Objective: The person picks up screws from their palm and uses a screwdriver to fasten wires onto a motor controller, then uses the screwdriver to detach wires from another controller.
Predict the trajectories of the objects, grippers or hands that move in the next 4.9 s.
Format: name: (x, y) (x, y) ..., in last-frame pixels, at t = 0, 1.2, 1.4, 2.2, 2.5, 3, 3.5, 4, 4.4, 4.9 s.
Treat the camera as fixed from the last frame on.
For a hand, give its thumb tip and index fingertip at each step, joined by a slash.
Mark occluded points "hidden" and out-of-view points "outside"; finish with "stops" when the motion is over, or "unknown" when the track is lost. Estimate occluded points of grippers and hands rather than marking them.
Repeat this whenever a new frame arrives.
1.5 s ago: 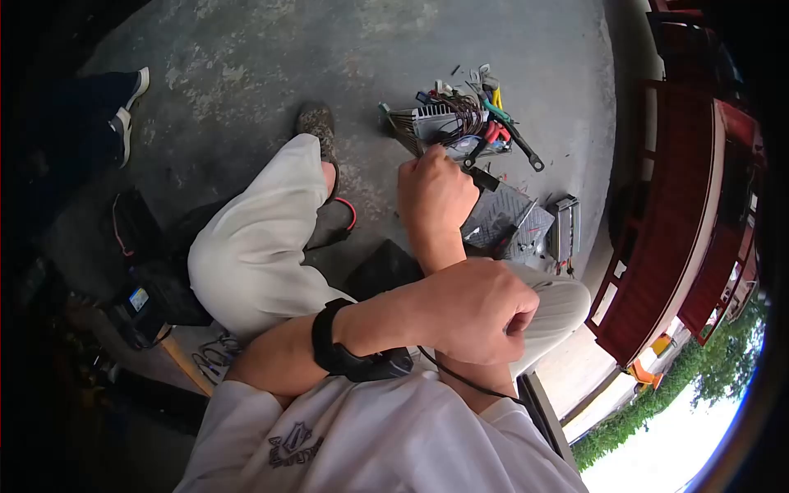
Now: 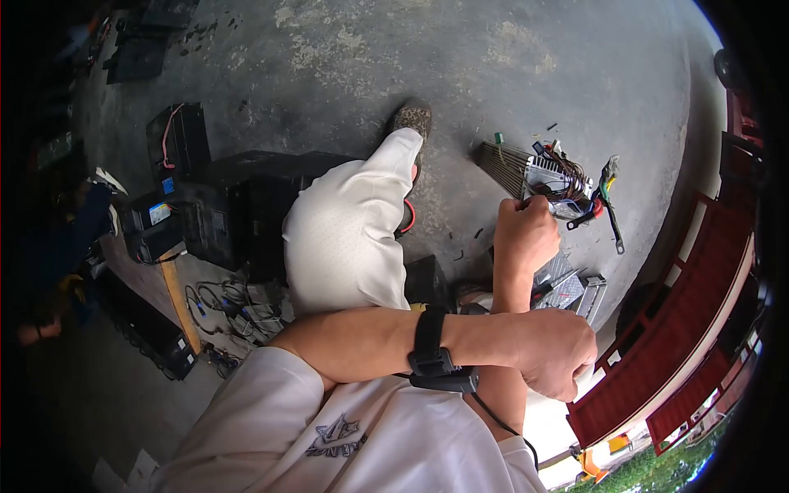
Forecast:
left hand: (560, 384)/(557, 376) (581, 373)/(581, 358) (582, 374)/(583, 357) (583, 366)/(582, 352) (585, 359)/(583, 348) (587, 358)/(584, 347) (587, 354)/(582, 344) (588, 346)/(582, 342) (611, 304)/(607, 309) (605, 317)/(602, 320)
right hand: (519, 205)/(526, 210) (522, 199)/(527, 208) (520, 199)/(526, 208) (523, 202)/(527, 212) (523, 203)/(528, 211) (538, 193)/(541, 201) (522, 188)/(526, 194) (574, 260)/(573, 264) (621, 336)/(621, 328) (596, 339)/(604, 335)

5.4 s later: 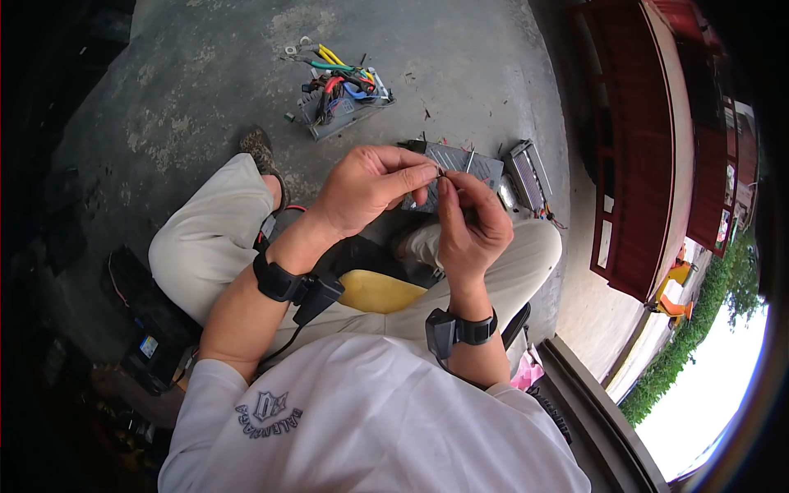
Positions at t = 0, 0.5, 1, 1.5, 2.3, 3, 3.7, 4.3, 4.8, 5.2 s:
handful of small screws: hidden hidden hidden hidden hidden (355, 148) (456, 193) (497, 246) (508, 280) (510, 290)
left hand: (426, 170)/(438, 174) (435, 178)/(444, 185) (449, 196)/(448, 201) (445, 189)/(444, 198) (403, 188)/(406, 205) (347, 131)/(391, 123) (418, 144)/(489, 150) (468, 210)/(528, 199) (480, 250)/(539, 228) (481, 263)/(541, 242)
right hand: (441, 185)/(451, 173) (447, 197)/(455, 183) (451, 219)/(456, 201) (461, 213)/(461, 194) (394, 75)/(385, 75) (454, 77)/(434, 70) (476, 217)/(485, 202) (498, 248)/(508, 239) (513, 275)/(521, 269) (523, 281)/(533, 275)

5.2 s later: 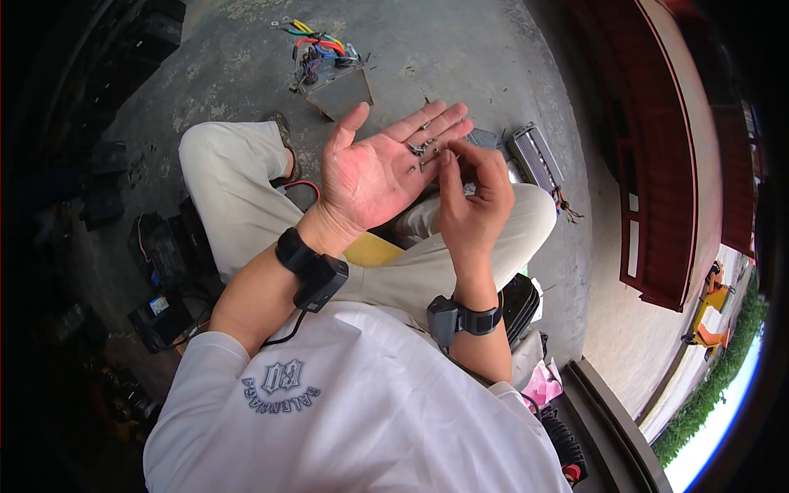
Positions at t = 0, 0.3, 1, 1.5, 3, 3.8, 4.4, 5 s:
black-handled screwdriver: (452, 150) (452, 150) (452, 150) (452, 150) (468, 137) (368, 121) (359, 119) (351, 106)
handful of small screws: (419, 149) (421, 155) (402, 176) hidden hidden hidden hidden hidden
single small screw: hidden (437, 145) (444, 153) (383, 171) (332, 102) (316, 94) stops
left hand: (359, 97)/(447, 102) (363, 99)/(452, 107) (404, 142)/(427, 151) (372, 169)/(375, 177) (324, 105)/(328, 110) (308, 98)/(311, 103) stops
right hand: (446, 155)/(453, 143) (447, 157)/(448, 137) (445, 164)/(447, 157) (389, 180)/(392, 172) (453, 148)/(462, 157) (391, 148)/(387, 116) (381, 145)/(377, 114) (379, 137)/(368, 97)

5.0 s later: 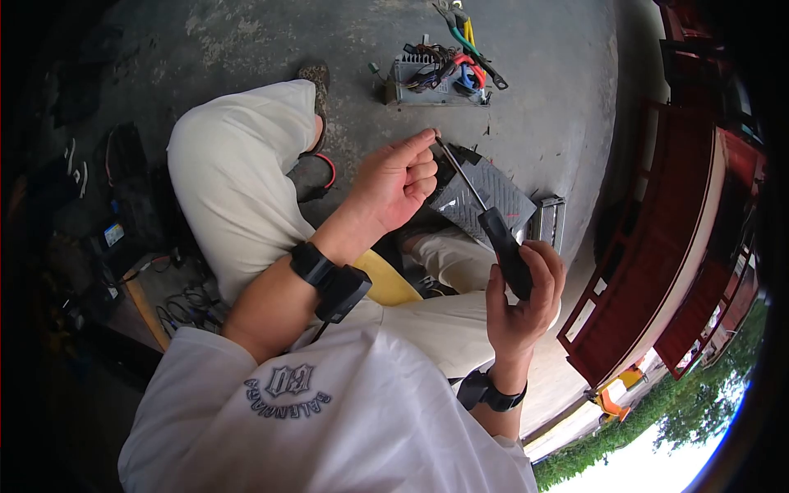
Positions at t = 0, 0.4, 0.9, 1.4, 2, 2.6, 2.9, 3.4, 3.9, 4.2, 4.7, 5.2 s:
black-handled screwdriver: (489, 216) (499, 182) (503, 157) (511, 149) (490, 132) (482, 124) (480, 118) (479, 118) (476, 117) (474, 116) (486, 119) (483, 119)
single small screw: (436, 133) (445, 114) (449, 104) (448, 101) (412, 98) (400, 100) (403, 102) (402, 102) hidden hidden hidden hidden
left hand: (426, 133)/(432, 141) (440, 114)/(441, 120) (442, 106)/(446, 110) (442, 103)/(438, 114) (407, 99)/(412, 105) (393, 100)/(404, 106) (393, 100)/(412, 105) (396, 103)/(413, 108) (391, 112)/(411, 113) (398, 118)/(411, 117) (392, 112)/(410, 110) (393, 109)/(409, 108)
right hand: (498, 269)/(524, 242) (510, 232)/(522, 198) (516, 195)/(517, 153) (523, 177)/(520, 134) (488, 148)/(478, 104) (463, 136)/(445, 93) (460, 126)/(435, 83) (457, 119)/(435, 79) (457, 122)/(431, 81) (452, 121)/(424, 76) (458, 126)/(439, 83) (458, 126)/(435, 83)

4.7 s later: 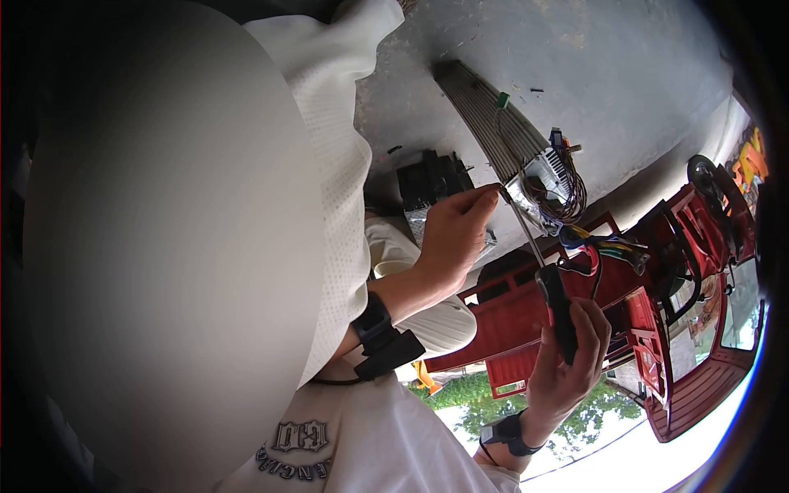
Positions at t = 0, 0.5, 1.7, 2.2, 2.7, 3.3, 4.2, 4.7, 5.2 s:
black-handled screwdriver: (546, 272) (547, 272) (553, 273) (554, 277) (550, 291) (538, 336) hidden hidden hidden
right hand: (547, 329)/(574, 304) (547, 329)/(574, 306) (546, 329)/(577, 309) (543, 332)/(575, 312) (547, 344)/(580, 327) (582, 380)/(589, 354) (510, 196)/(513, 203) (509, 192)/(508, 205) (512, 196)/(506, 207)

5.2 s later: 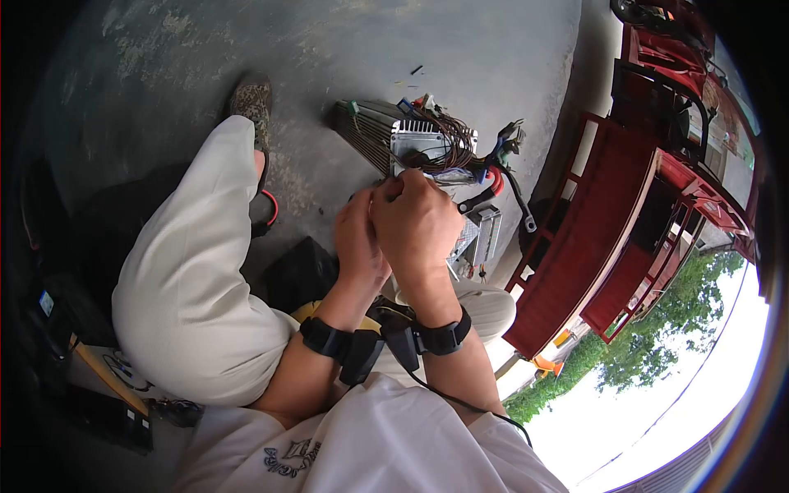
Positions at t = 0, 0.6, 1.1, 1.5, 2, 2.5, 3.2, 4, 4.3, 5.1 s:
black-handled screwdriver: hidden (445, 260) (443, 251) (449, 249) (453, 251) (470, 280) (491, 315) (484, 340) (474, 368) (502, 265)
left hand: (371, 190)/(388, 183) (361, 187)/(388, 176) (357, 191)/(388, 186) (358, 192)/(391, 186) (386, 194)/(399, 183) (382, 214)/(374, 213) (439, 261)/(442, 277) (467, 324)/(466, 337) (458, 309)/(456, 321) (373, 134)/(371, 122)
right hand: (396, 183)/(402, 193) (399, 186)/(402, 195) (391, 193)/(397, 193) (391, 193)/(396, 191) (391, 186)/(399, 189) (389, 229)/(398, 227) (430, 315)/(441, 309) (450, 359)/(460, 357) (469, 370)/(476, 365) (583, 262)/(576, 245)

